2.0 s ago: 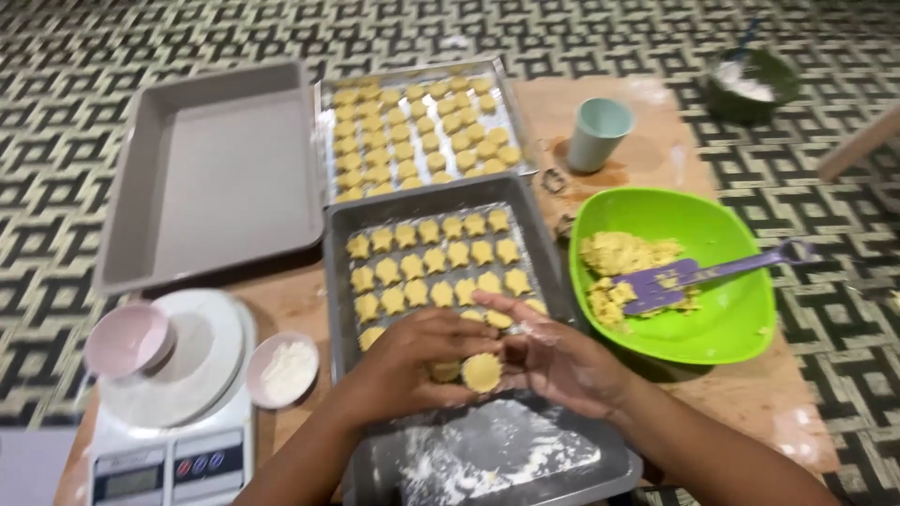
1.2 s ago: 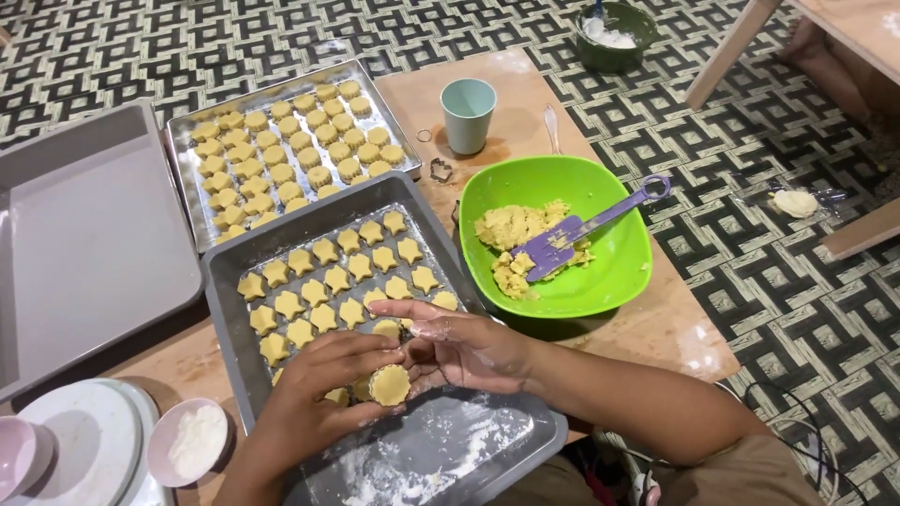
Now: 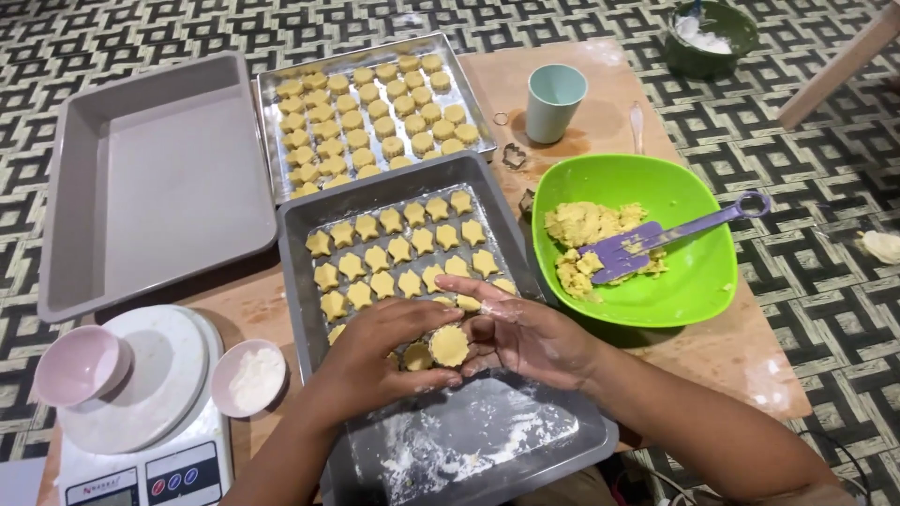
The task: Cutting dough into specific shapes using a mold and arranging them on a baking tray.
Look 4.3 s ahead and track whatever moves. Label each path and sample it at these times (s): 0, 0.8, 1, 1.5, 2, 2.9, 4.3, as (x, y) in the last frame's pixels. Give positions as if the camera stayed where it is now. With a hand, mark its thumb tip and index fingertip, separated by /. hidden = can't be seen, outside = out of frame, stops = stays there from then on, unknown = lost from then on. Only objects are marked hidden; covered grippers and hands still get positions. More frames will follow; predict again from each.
round fluted metal cookie cutter: (447, 346) (451, 347) (452, 349) (446, 352) (447, 345) (441, 352) (307, 466)
round fluted dough cookie: (449, 346) (453, 346) (454, 349) (451, 351) (453, 344) (455, 347) (488, 435)
left hand: (455, 386)/(463, 314) (456, 383)/(466, 316) (455, 377)/(469, 322) (445, 372)/(454, 322) (445, 368)/(453, 324) (434, 358)/(445, 327) (343, 462)/(288, 443)
right hand: (487, 306)/(441, 279) (492, 305)/(442, 281) (490, 306)/(442, 281) (499, 299)/(448, 274) (498, 305)/(440, 275) (459, 372)/(444, 296) (488, 449)/(436, 424)

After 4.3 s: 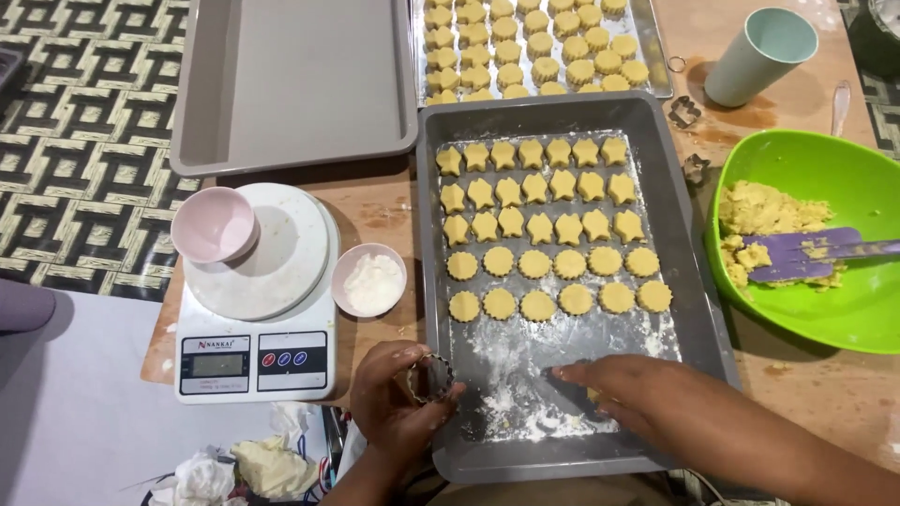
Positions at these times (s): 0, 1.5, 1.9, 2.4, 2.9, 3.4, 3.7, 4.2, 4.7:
round fluted metal cookie cutter: (430, 378) (397, 381) (403, 381) (406, 377) (440, 385) (571, 406) (601, 389) (608, 385) (608, 385)
round fluted dough cookie: (596, 398) (471, 355) stops
left hand: (461, 383)/(419, 351) (450, 396)/(408, 358) (449, 392)/(408, 357) (449, 392)/(407, 354) (461, 392)/(416, 354) (548, 433)/(553, 370) (458, 362)/(452, 343) (414, 464)/(420, 427) (424, 373)/(436, 364)
right hand: (604, 413)/(552, 373) (482, 370)/(460, 281) (517, 364)/(489, 301) (472, 376)/(465, 319) (502, 397)/(496, 337) (575, 394)/(551, 376) (602, 394)/(588, 367) (699, 375)/(701, 343) (675, 374)/(673, 345)

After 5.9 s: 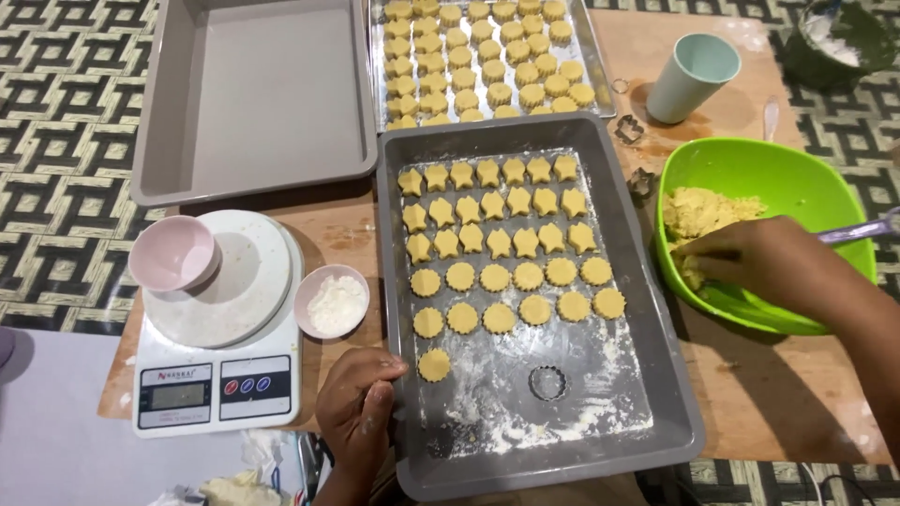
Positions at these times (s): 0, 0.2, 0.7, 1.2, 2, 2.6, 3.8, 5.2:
small lump of yellow dough: hidden hidden (712, 216) (748, 192) (587, 349) (558, 357) (530, 377) (520, 382)
left hand: (381, 376)/(402, 367) (384, 377)/(404, 368) (384, 373)/(402, 366) (385, 379)/(405, 369) (564, 420)/(557, 354) (511, 435)/(504, 373) (529, 463)/(522, 382) (497, 424)/(511, 375)
right hand: (697, 271)/(687, 263) (725, 233)/(719, 219) (691, 229)/(697, 192) (766, 197)/(742, 187) (596, 346)/(576, 348) (579, 361)/(544, 327) (568, 392)/(531, 367) (533, 395)/(523, 374)

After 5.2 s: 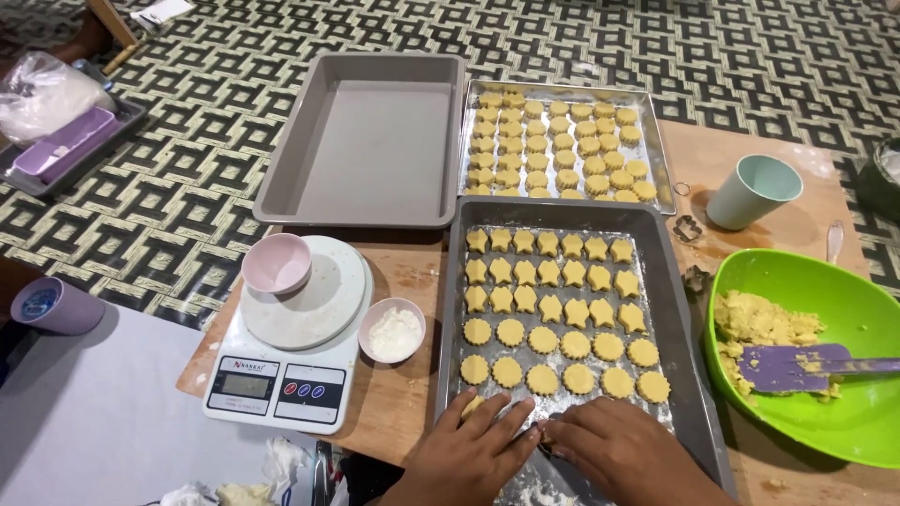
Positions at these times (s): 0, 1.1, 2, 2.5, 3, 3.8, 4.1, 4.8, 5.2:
left hand: (516, 473)/(536, 427) outside/(541, 429) outside/(539, 429) outside/(539, 433) outside/(540, 433) stops
right hand: (556, 451)/(548, 428) (561, 457)/(546, 433) (561, 454)/(546, 430) (584, 434)/(556, 412) (603, 468)/(555, 443) (624, 462)/(557, 424) (627, 469)/(548, 432) (639, 469)/(557, 419) (648, 474)/(549, 434)

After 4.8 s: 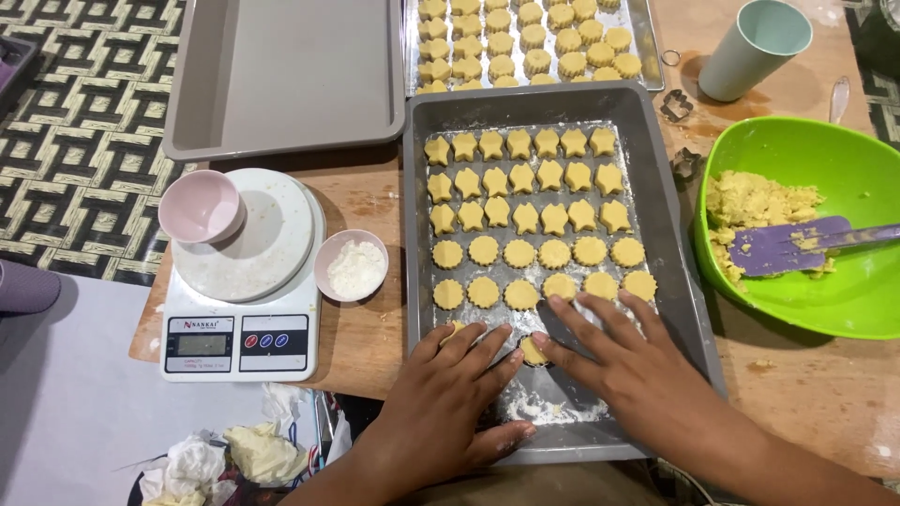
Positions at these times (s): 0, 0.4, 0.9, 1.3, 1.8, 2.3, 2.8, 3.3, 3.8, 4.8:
left hand: (532, 429)/(517, 355) (535, 430)/(509, 344) (533, 431)/(506, 348) (532, 430)/(515, 350) (532, 430)/(525, 350) (531, 430)/(521, 355) (513, 431)/(517, 357) (490, 408)/(499, 346) (474, 393)/(489, 346) (475, 400)/(494, 349)
right hand: (625, 374)/(537, 338) (635, 377)/(529, 355) (621, 371)/(525, 348) (620, 368)/(530, 344) (631, 372)/(524, 349) (622, 355)/(538, 335) (772, 208)/(759, 176) (734, 227)/(745, 172) (752, 215)/(750, 249) (750, 233)/(722, 223)

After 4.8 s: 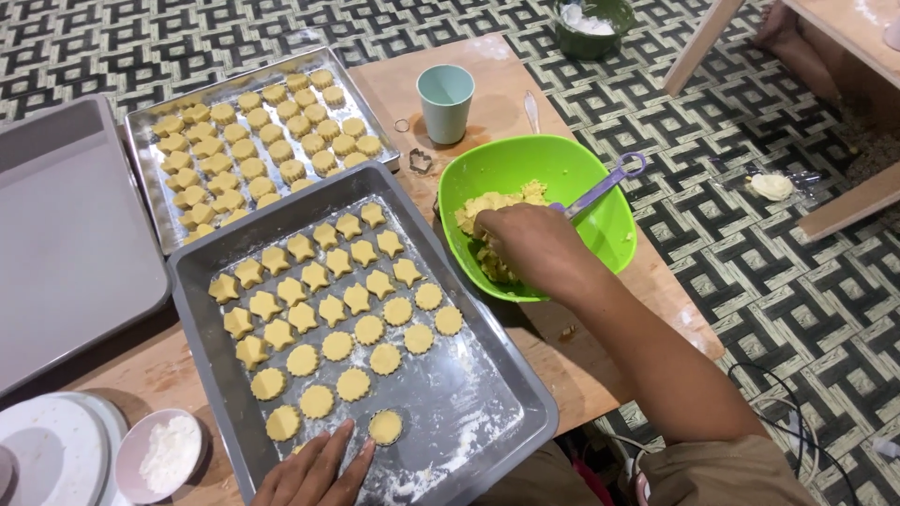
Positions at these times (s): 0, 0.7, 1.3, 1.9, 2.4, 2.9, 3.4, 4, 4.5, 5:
small pinch of yellow dough: hidden hidden hidden hidden (497, 206) (525, 173) (513, 198) (510, 175) (507, 175) (514, 168)
left hand: (379, 503)/(373, 443) (376, 505)/(373, 441) outside/(374, 442) (381, 505)/(369, 441) outside/(372, 439) outside/(371, 440) outside/(369, 437) stops
right hand: (508, 244)/(490, 244) (496, 220)/(475, 199) (510, 245)/(466, 204) (500, 244)/(502, 253) (479, 204)/(499, 205) (550, 146)/(529, 155) (505, 169)/(497, 164) (509, 175)/(509, 149) (508, 178)/(509, 150) (526, 163)/(517, 160)

